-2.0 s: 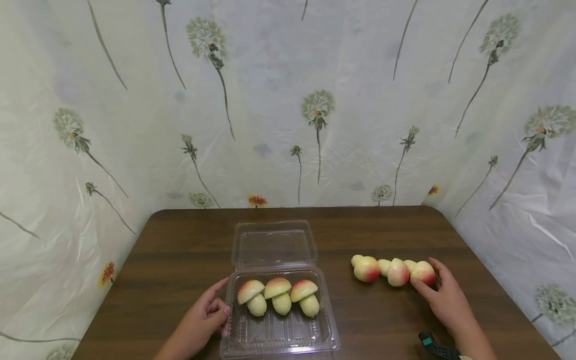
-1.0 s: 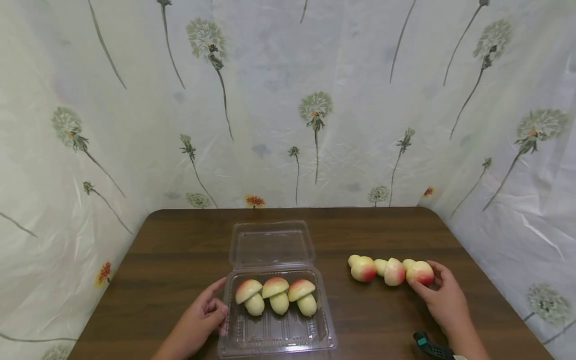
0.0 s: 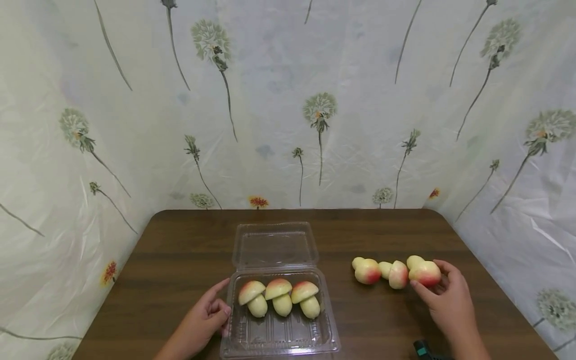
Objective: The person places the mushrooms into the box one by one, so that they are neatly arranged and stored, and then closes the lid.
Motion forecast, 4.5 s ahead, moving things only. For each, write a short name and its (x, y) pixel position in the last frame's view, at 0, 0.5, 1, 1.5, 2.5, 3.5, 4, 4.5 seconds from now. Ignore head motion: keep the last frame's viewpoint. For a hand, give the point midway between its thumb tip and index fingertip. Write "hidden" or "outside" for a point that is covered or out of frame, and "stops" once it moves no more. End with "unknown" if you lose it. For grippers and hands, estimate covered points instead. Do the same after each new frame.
yellow toy mushroom with red-tipped cap: (423, 271) (413, 268) (400, 268) (387, 270) (362, 275) (341, 285) (331, 288) (317, 293)
right hand: (428, 267) (418, 266) (406, 266) (396, 268) (369, 275) (349, 282) (339, 285) (326, 291)

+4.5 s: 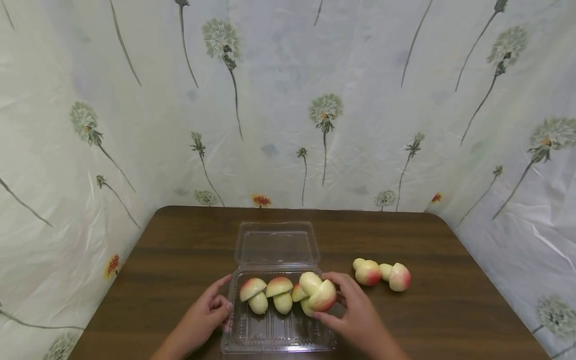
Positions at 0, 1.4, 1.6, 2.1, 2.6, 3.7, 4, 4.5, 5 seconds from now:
yellow toy mushroom with red-tipped cap: (319, 292) (276, 309) (271, 311) (261, 313) (256, 315) (249, 319) (250, 321) (248, 327) (249, 328)
right hand: (327, 291) (286, 309) (280, 311) (271, 311) (265, 312) (258, 321) stops

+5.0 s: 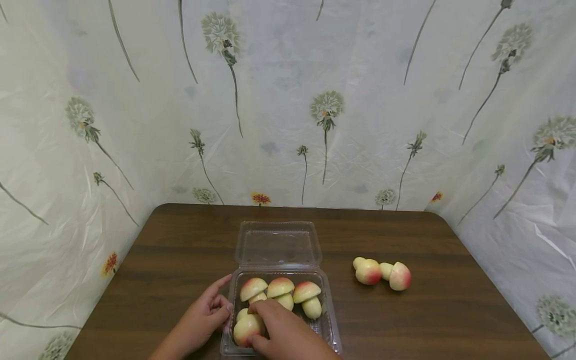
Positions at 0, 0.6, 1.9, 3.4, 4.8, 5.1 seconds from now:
right hand: (260, 323) (263, 316) (301, 283) (360, 269) (411, 265) (414, 263)

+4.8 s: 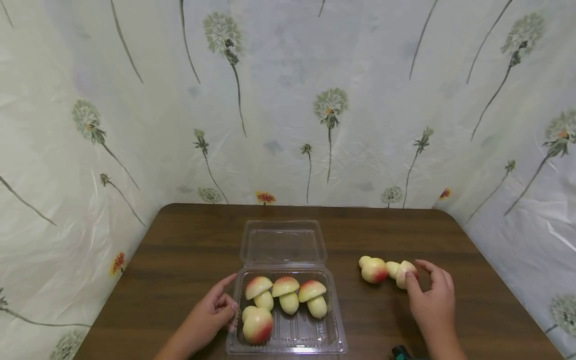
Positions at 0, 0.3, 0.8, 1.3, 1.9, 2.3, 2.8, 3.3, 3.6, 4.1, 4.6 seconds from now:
right hand: (418, 263) (421, 262) (415, 265) (413, 267) stops

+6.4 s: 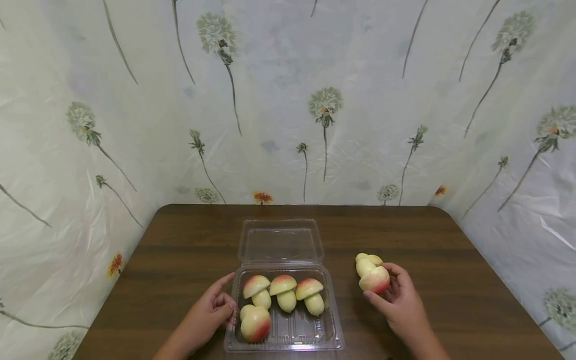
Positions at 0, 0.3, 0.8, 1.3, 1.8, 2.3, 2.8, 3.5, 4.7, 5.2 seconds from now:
yellow toy mushroom with red-tipped cap: (373, 277) (367, 280) (357, 283) (348, 287) (336, 294) (329, 297) (319, 304) (310, 305) (296, 311) (296, 311)
right hand: (381, 276) (375, 277) (365, 281) (356, 286) (344, 292) (335, 296) (326, 303) (317, 305) (306, 310) (305, 311)

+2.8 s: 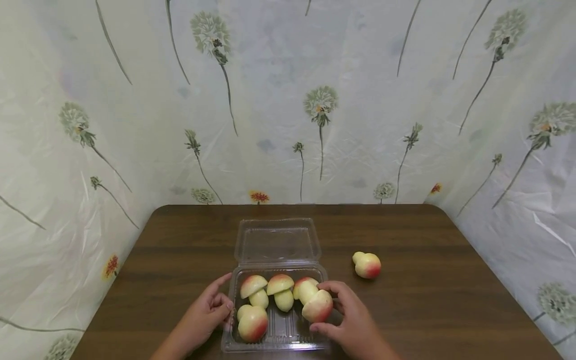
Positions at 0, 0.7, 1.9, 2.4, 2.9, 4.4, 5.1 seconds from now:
yellow toy mushroom with red-tipped cap: (316, 303) (307, 304) (293, 310) (293, 311) (292, 315) (287, 320) (285, 322)
right hand: (323, 301) (315, 303) (303, 309) (302, 310) (301, 312) (296, 315) (296, 317)

